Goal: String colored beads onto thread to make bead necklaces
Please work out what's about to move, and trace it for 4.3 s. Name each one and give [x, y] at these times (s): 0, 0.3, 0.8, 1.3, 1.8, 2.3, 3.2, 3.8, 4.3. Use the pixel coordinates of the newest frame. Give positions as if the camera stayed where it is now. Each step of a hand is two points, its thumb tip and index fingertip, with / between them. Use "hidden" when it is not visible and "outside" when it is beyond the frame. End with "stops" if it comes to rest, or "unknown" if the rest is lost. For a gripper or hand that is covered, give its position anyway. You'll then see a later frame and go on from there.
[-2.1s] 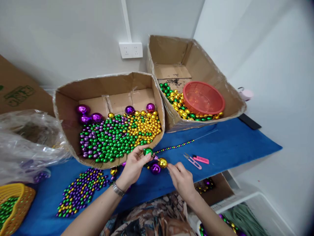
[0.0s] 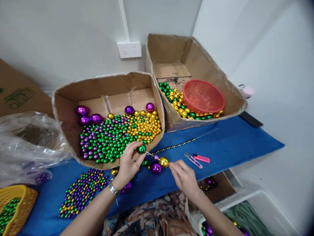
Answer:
large green bead: [142, 149] [142, 149] [141, 148] [141, 148] [141, 148] [148, 153] [162, 151] [160, 149] [158, 150]
long beading needle: [151, 155] [151, 155] [152, 154] [153, 152] [151, 155] hidden hidden [156, 144] [154, 145]
left hand: [145, 153]/[143, 144] [142, 157]/[150, 148] [146, 163]/[155, 154] [142, 151]/[142, 142] [138, 147]/[141, 145] [147, 155]/[147, 147] [148, 131]/[149, 130] [151, 136]/[153, 133] [151, 141]/[153, 138]
right hand: [173, 167]/[167, 165] [175, 167]/[169, 163] [172, 165]/[167, 163] [173, 164]/[169, 163] [172, 168]/[167, 167] [169, 167]/[164, 166] [174, 168]/[174, 160] stops

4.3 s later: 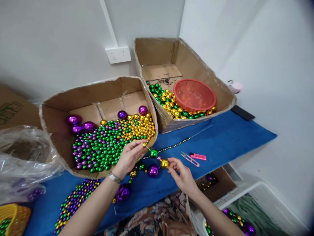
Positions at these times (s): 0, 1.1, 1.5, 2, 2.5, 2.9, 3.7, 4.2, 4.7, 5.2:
large green bead: [154, 153] hidden hidden hidden hidden hidden hidden [163, 156] [173, 160] [175, 167]
small gold bead: [145, 144] hidden hidden hidden hidden hidden hidden hidden hidden [183, 164]
long beading needle: [149, 149] [163, 149] [169, 150] [172, 138] [176, 134] [184, 133] [176, 132] [186, 132] [181, 133] [188, 136]
strand of large multicolored beads: [132, 177] [132, 177] [132, 177] [132, 177] [132, 177] [132, 177] [131, 179] [131, 179] [131, 178] [128, 183]
left hand: [144, 145]/[146, 142] [169, 150]/[170, 150] [169, 145]/[169, 144] [169, 156]/[171, 152] [172, 157]/[173, 159] [169, 154]/[169, 155] [166, 159]/[165, 156] [159, 174]/[163, 174] [161, 200]/[162, 199] [159, 175]/[161, 165]
right hand: [171, 168]/[168, 161] [174, 158]/[169, 151] [171, 157]/[168, 156] [176, 152]/[172, 150] [176, 150]/[174, 149] [174, 150]/[172, 149] [170, 149]/[168, 148] [177, 145]/[176, 148] [179, 149]/[177, 150] [191, 156]/[189, 156]

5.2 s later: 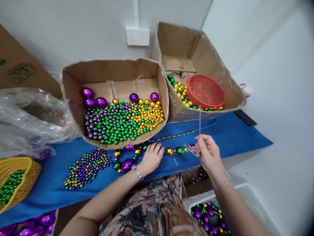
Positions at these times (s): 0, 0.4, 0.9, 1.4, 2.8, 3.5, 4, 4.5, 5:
large green bead: [180, 151] [180, 155] [175, 153] [175, 156] [153, 171] [141, 171] stops
large gold bead: [170, 151] [167, 157] [162, 155] [164, 155] hidden hidden hidden hidden [132, 173]
small gold bead: [186, 149] [188, 151] [182, 150] [181, 154] [159, 165] [148, 162] stops
long beading needle: [200, 122] [214, 121] [245, 115] [223, 119] [189, 110] [174, 126] [169, 134] [167, 141] [162, 142]
strand of large multicolored beads: [136, 155] [134, 159] [127, 163] [129, 164] [127, 164] [129, 161] [128, 161] [128, 159] [129, 162]
left hand: [162, 156]/[166, 148] [156, 163]/[160, 156] [152, 161]/[154, 154] [156, 160]/[156, 148] [145, 177]/[150, 168] [131, 178]/[134, 169] [139, 186]/[147, 177] [135, 174]/[143, 168] [137, 98]/[135, 92]
right hand: [200, 139]/[197, 139] [216, 137]/[213, 137] [243, 128]/[239, 129] [221, 144]/[216, 142] [190, 128]/[188, 128] [176, 139]/[175, 139] [173, 146]/[171, 146] [171, 152]/[170, 150] [169, 152]/[167, 152]

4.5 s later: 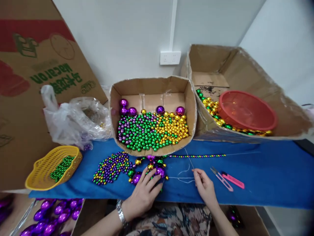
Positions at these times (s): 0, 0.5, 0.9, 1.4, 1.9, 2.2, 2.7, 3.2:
large dark purple bead: [160, 110] [160, 109] [159, 114] [155, 149] [153, 151] [159, 154] [168, 162] [171, 174]
long beading needle: [189, 159] [183, 160] [184, 159] [169, 167] [168, 169] [170, 169] [174, 170] hidden
left hand: [153, 189]/[162, 185] [163, 111]/[162, 105] [162, 115]/[160, 110] [151, 143]/[154, 145] [149, 143]/[152, 145] [158, 153]/[157, 146] [162, 158]/[164, 152] [136, 148]/[140, 146]
right hand: [193, 174]/[192, 172] [192, 174]/[188, 172] [191, 173]/[187, 171] [181, 183]/[177, 180] [179, 184]/[175, 181] [179, 180]/[174, 178] [179, 177]/[175, 175] [180, 183]/[176, 181]

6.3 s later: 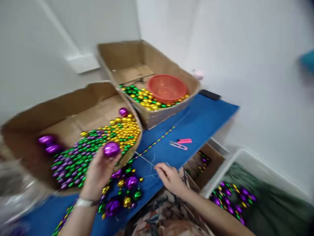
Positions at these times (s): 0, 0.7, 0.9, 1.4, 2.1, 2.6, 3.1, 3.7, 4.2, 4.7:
large magenta-purple bead: [111, 150] [112, 170] [111, 171] [108, 171] [117, 175] [136, 171] [143, 166] [139, 169] [142, 170] [140, 175]
small green bead: hidden hidden hidden hidden hidden hidden hidden [91, 174] [117, 177] [120, 181]
long beading needle: [145, 159] [131, 172] [130, 177] [133, 179] [135, 176] [128, 166] [134, 161] [131, 165] hidden hidden
left hand: [106, 146]/[111, 143] [102, 169]/[107, 164] [101, 168]/[108, 163] [97, 168]/[104, 167] [115, 176]/[113, 169] [113, 169]/[115, 162] [118, 158]/[121, 159] [117, 162]/[119, 157] [129, 169]/[131, 166] [127, 170]/[130, 165]
right hand: [156, 169]/[152, 169] [146, 178]/[142, 178] [146, 183]/[141, 183] [146, 184]/[142, 184] [145, 181]/[141, 180] [148, 175]/[145, 176] [154, 171]/[151, 172] [151, 173]/[148, 174] [150, 171]/[149, 172] [142, 170]/[138, 170]

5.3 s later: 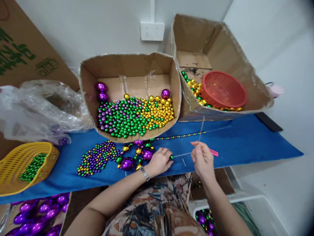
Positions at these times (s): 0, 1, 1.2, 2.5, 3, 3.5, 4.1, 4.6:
long beading needle: [202, 129] [246, 120] [250, 112] [189, 134] [186, 134] [182, 135] [184, 137] [176, 138]
left hand: [173, 161]/[173, 156] [166, 165]/[165, 158] [169, 166]/[169, 153] [148, 114]/[149, 114] [154, 122]/[153, 123] [150, 107]/[152, 107] [170, 101]/[169, 100] [156, 100]/[155, 97]
right hand: [197, 146]/[191, 144] [235, 134]/[227, 133] [231, 132]/[222, 130] [194, 153]/[189, 147] [192, 153]/[187, 147] [189, 152]/[184, 147] [191, 152]/[186, 147] [186, 154]/[180, 149]

